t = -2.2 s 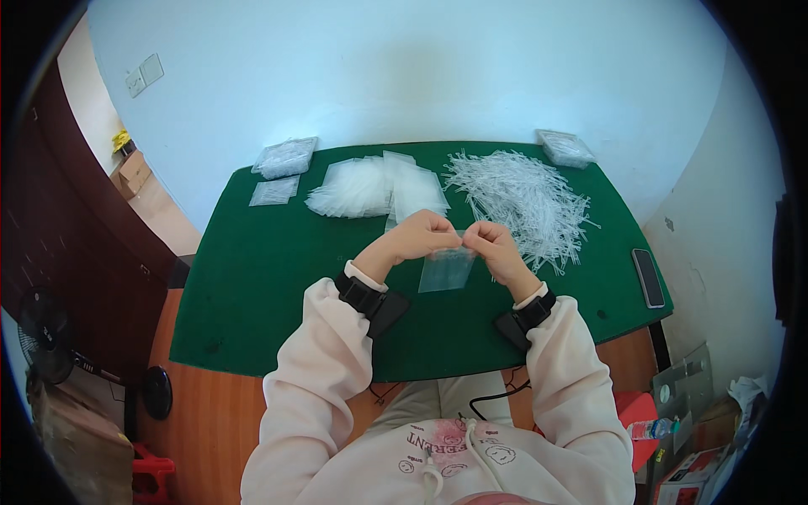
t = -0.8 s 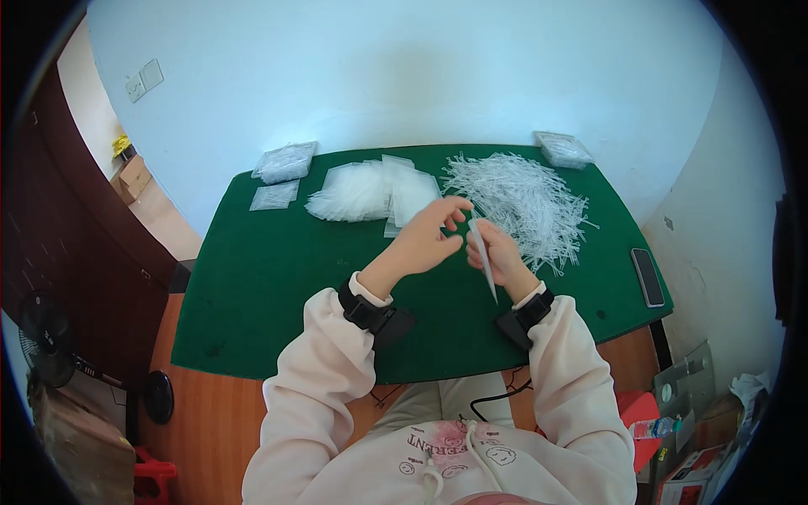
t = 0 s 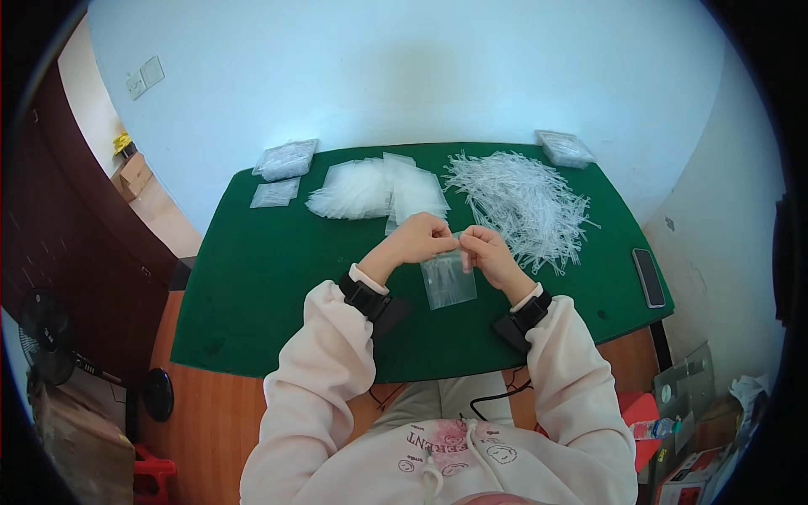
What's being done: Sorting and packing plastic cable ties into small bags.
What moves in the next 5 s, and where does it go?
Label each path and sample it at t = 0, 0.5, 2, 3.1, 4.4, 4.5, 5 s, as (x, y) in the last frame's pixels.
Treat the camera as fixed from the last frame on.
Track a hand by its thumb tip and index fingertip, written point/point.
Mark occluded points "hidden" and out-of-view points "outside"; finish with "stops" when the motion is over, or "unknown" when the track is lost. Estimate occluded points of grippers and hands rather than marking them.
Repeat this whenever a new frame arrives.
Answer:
clear zip bag of cable ties: (448, 276) (451, 272) (453, 281) (449, 248) (502, 245) (496, 254) (461, 273)
left hand: (454, 245)/(443, 250) (456, 238)/(450, 246) (456, 240)/(449, 250) (442, 226)/(438, 238) (457, 228)/(456, 231) (460, 227)/(460, 226) (457, 248)/(450, 250)
right hand: (464, 237)/(462, 244) (467, 232)/(466, 240) (463, 244)/(462, 248) (476, 226)/(474, 234) (500, 212)/(493, 223) (491, 218)/(485, 228) (478, 225)/(466, 235)

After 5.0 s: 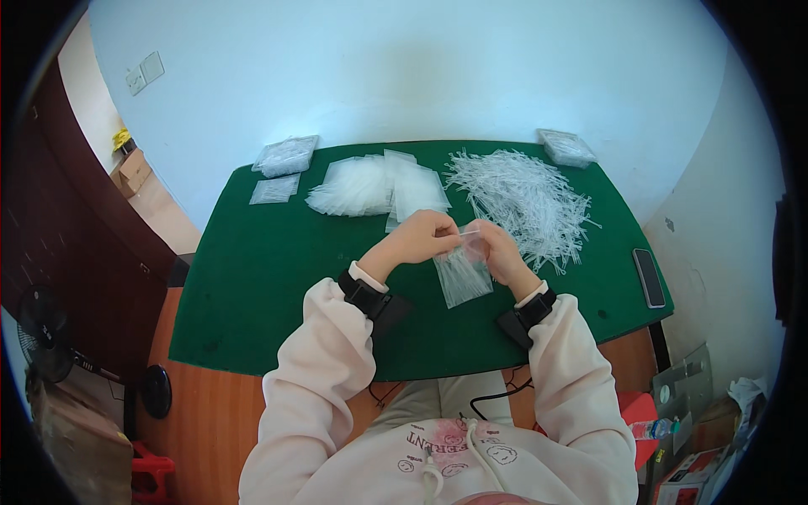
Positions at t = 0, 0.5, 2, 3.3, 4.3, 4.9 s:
clear zip bag of cable ties: (462, 271) (463, 276) (341, 233) (284, 185) (290, 182) (294, 178)
left hand: (458, 245)/(452, 247) (460, 243)/(453, 248) (319, 210)/(319, 222) (284, 195)/(263, 179) (285, 181)/(260, 186) (297, 189)/(263, 181)
right hand: (480, 222)/(467, 233) (466, 236)/(467, 242) (451, 264)/(453, 266) (447, 275)/(450, 275) stops

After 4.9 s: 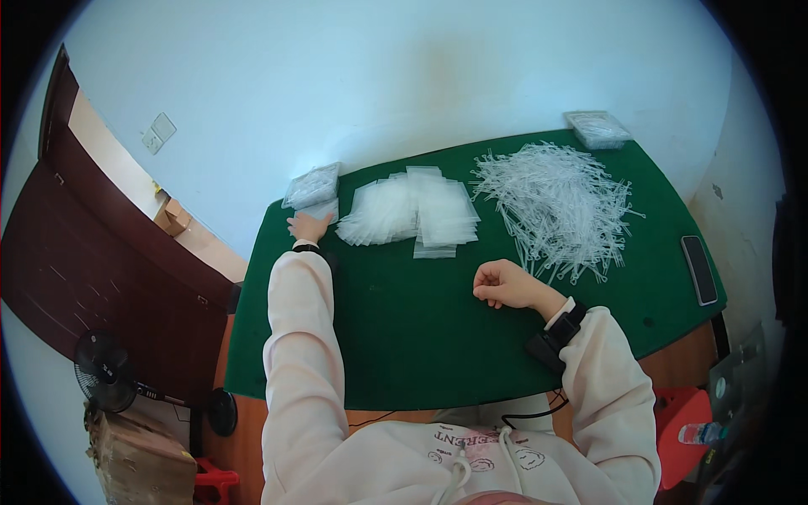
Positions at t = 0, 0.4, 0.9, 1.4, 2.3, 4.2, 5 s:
left hand: (332, 216)/(298, 212) (338, 182)/(319, 163) outside outside outside outside outside

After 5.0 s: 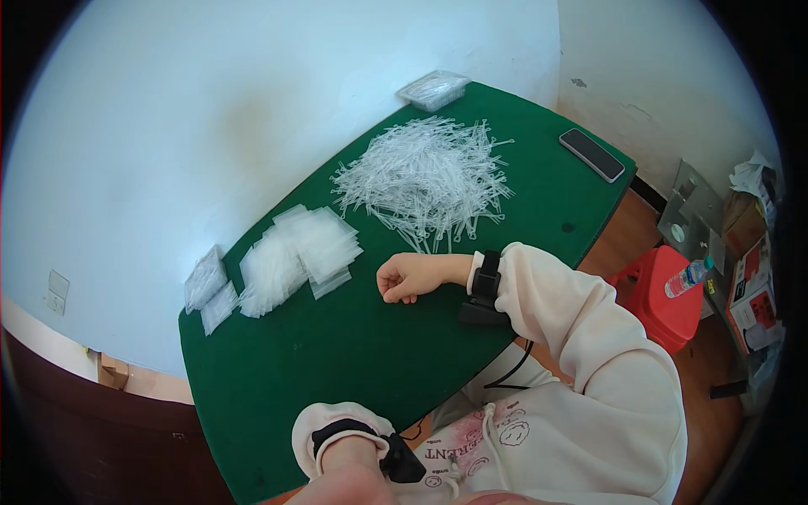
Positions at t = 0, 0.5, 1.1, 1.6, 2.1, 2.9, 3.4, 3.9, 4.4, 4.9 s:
small bunch of clear cable ties: hidden hidden hidden hidden hidden hidden hidden hidden (395, 196) (434, 183)
left hand: outside outside outside outside (289, 294)/(276, 263) (407, 194)/(406, 191) (410, 203)/(410, 193) (389, 189)/(391, 182) (379, 196)/(380, 189) (408, 213)/(406, 207)
right hand: (387, 300)/(391, 299) (388, 299)/(391, 298) (387, 299)/(391, 298) (389, 301)/(392, 299) (405, 329)/(398, 326) (413, 342)/(397, 341) (412, 334)/(397, 336) (405, 326)/(396, 328) (400, 213)/(400, 201) (434, 175)/(429, 188)

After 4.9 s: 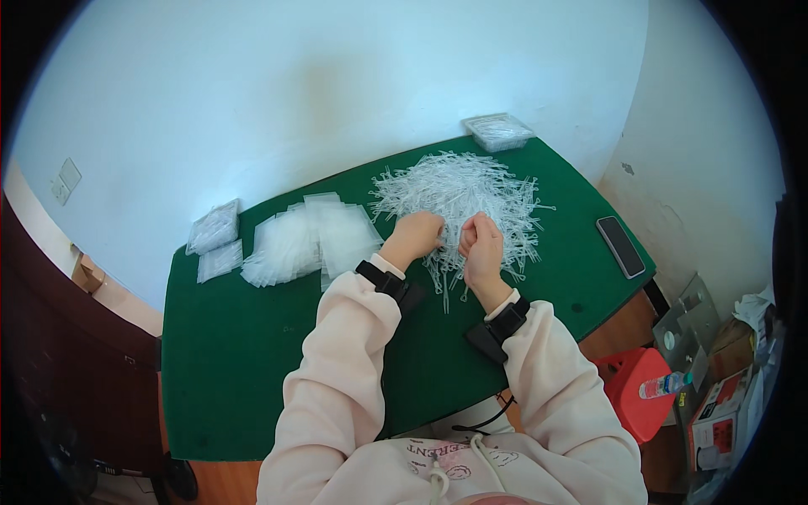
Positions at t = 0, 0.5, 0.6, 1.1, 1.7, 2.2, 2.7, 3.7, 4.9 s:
left hand: (436, 240)/(436, 234) (434, 217)/(433, 214) (439, 211)/(438, 208) (460, 233)/(457, 231) (430, 246)/(427, 239) (433, 223)/(431, 221) (463, 224)/(465, 225) (441, 229)/(434, 225) (432, 263)/(423, 248)
right hand: (476, 215)/(467, 226) (482, 211)/(468, 222) (480, 210)/(466, 217) (483, 208)/(472, 210) (476, 213)/(470, 210) (476, 209)/(466, 215) (477, 208)/(464, 209) (486, 207)/(474, 209) (488, 207)/(478, 209)

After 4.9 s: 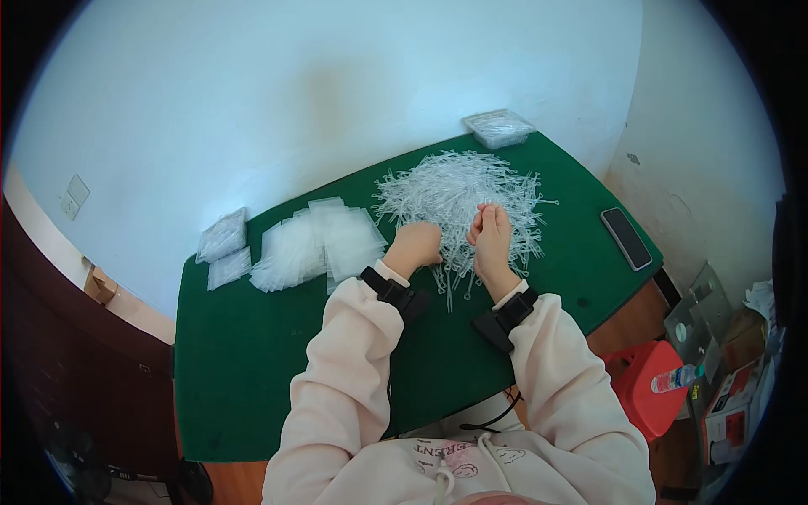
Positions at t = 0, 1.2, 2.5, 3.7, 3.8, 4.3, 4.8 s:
left hand: (437, 263)/(428, 249) (436, 222)/(440, 220) (419, 252)/(420, 240) (439, 245)/(438, 237) (429, 250)/(430, 238) (425, 245)/(433, 241) (412, 216)/(415, 218)

